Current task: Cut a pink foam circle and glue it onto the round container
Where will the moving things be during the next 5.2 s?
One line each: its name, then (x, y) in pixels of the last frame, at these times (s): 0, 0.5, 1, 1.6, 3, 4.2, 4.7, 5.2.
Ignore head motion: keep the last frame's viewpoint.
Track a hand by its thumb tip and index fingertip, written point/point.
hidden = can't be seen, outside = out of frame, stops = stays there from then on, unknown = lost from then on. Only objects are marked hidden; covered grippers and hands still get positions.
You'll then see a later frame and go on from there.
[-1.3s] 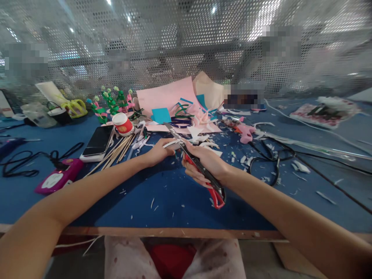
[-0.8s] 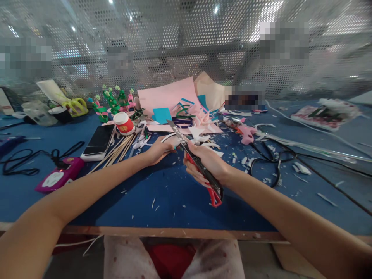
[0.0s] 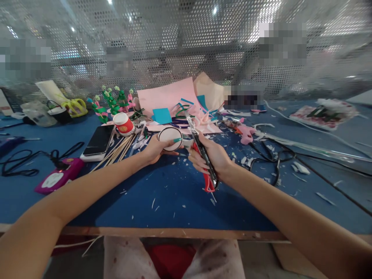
red and black scissors: (201, 151) (198, 154) (196, 158) stops
left hand: (179, 141)/(177, 136) (178, 140)/(172, 131) (175, 140)/(174, 135) (174, 141)/(171, 136) (172, 140)/(170, 135) (173, 141)/(170, 135) (174, 141)/(172, 138) (171, 140)/(169, 135)
right hand: (196, 132)/(195, 148) (189, 130)/(198, 155) (187, 136)/(186, 155) (187, 134)/(189, 159) (192, 131)/(188, 153) (192, 129)/(189, 153) (191, 131)/(186, 153) (189, 133)/(186, 155)

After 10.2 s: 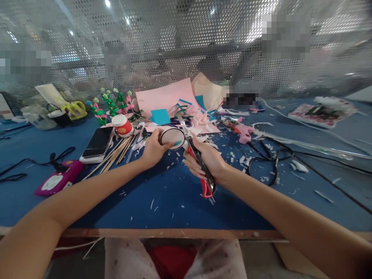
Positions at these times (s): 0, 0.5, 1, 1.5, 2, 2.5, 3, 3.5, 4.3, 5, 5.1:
left hand: (174, 142)/(166, 135) (169, 141)/(172, 133) (173, 145)/(172, 142) (173, 143)/(170, 142) (172, 142)/(170, 138) (171, 144)/(169, 142) (170, 142)/(169, 139) (171, 143)/(168, 143) (172, 145)/(170, 147) (175, 144)/(171, 140) (175, 143)/(171, 137)
right hand: (192, 132)/(187, 154) (190, 133)/(185, 155) (189, 132)/(188, 156) (187, 136)/(186, 155) (191, 130)/(186, 154) (188, 133)/(188, 156) (189, 132)/(190, 157) (189, 136)/(185, 155) (186, 139)/(185, 156) (191, 131)/(188, 153) (191, 130)/(187, 152)

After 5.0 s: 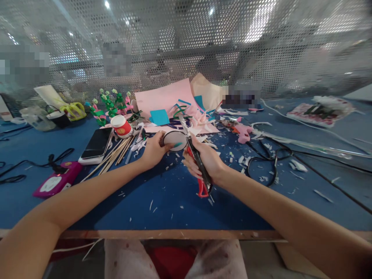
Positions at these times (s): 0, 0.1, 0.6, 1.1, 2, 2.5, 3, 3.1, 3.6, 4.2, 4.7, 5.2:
left hand: (174, 145)/(170, 140) (174, 143)/(170, 138) (173, 140)/(171, 135) (170, 140)/(170, 135) (172, 143)/(172, 140) (170, 142)/(169, 143) (170, 143)/(170, 145) (171, 145)/(170, 148) (171, 142)/(168, 142) (172, 144)/(171, 135) (169, 143)/(170, 136) (168, 142)/(169, 141)
right hand: (190, 131)/(187, 154) (190, 130)/(186, 152) (190, 131)/(185, 154) (188, 132)/(186, 155) (186, 136)/(186, 155) (185, 138)/(183, 156) (185, 140)/(184, 157) (185, 140)/(183, 157) (189, 131)/(187, 155) (189, 131)/(188, 157) (187, 137)/(183, 156) (186, 138)/(183, 157)

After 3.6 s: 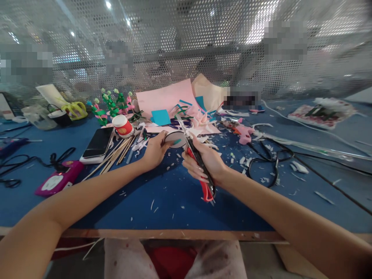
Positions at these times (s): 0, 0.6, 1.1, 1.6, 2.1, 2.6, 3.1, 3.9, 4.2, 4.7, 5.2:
left hand: (172, 142)/(169, 142) (173, 144)/(172, 135) (170, 143)/(171, 136) (169, 142)/(170, 141) (170, 143)/(171, 145) (170, 144)/(172, 144) (172, 145)/(172, 146) (174, 143)/(172, 135) (172, 144)/(171, 141) (171, 145)/(171, 143) (171, 142)/(171, 135)
right hand: (191, 131)/(188, 155) (190, 132)/(190, 158) (188, 137)/(184, 156) (187, 139)/(185, 157) (186, 137)/(184, 157) (185, 138)/(183, 157) (183, 140)/(183, 159) (191, 135)/(188, 157) (188, 135)/(187, 157) (187, 137)/(184, 156) (188, 134)/(185, 155)

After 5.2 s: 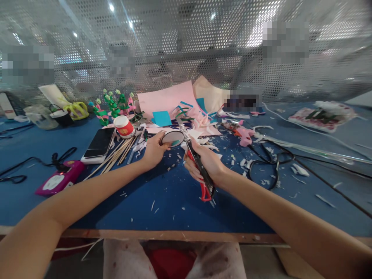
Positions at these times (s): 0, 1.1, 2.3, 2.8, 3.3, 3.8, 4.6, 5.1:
left hand: (172, 143)/(172, 136) (171, 145)/(173, 144) (173, 141)/(170, 138) (174, 140)/(170, 133) (172, 139)/(171, 125) (175, 148)/(168, 127) (173, 143)/(171, 136) (173, 143)/(173, 140)

